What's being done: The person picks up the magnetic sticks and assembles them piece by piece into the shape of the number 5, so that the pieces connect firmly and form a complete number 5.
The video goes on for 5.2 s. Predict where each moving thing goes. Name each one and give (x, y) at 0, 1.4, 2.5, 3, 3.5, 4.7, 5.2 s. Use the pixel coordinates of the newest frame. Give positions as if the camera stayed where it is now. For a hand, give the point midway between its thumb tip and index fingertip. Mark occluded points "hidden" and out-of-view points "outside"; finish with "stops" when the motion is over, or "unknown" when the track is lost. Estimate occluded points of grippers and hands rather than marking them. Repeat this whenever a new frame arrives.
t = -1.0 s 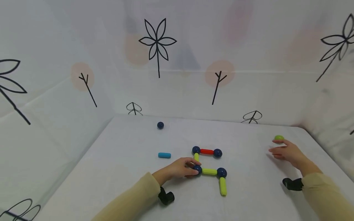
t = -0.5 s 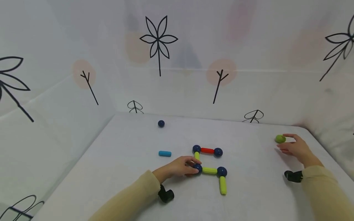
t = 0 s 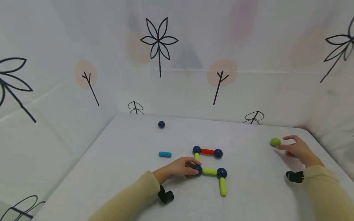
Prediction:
green ball: hidden (255, 152) (245, 163) (240, 172) (237, 183) (228, 200) (225, 201)
left hand: (205, 170) (206, 165) (226, 171) stops

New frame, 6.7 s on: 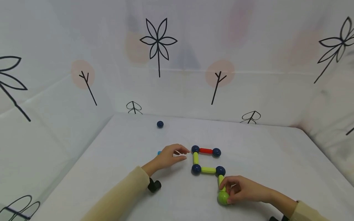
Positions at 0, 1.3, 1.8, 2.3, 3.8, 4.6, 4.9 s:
light blue stick: (163, 153) (165, 154) (168, 159) (177, 168) (206, 193) (210, 196) (209, 195)
left hand: (193, 155) (171, 156) (173, 159) (182, 170) (213, 194) (215, 195) (211, 191)

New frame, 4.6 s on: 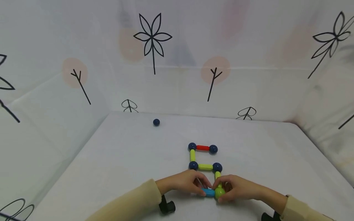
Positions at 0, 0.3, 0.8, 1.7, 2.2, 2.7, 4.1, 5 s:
dark blue ball: (157, 122) (157, 122) (157, 122) (157, 122) (157, 122) (157, 122) (158, 126) (166, 146)
left hand: (212, 192) (208, 188) (186, 164) (165, 135) (162, 126) (160, 122) (163, 125) (170, 145)

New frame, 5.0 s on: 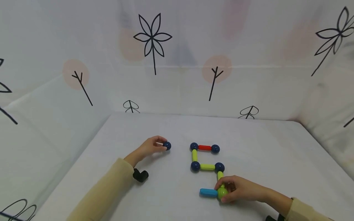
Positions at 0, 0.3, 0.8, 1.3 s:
dark blue ball: (167, 146) (174, 156) (184, 172) hidden
left hand: (172, 145) (178, 156) (188, 172) unknown

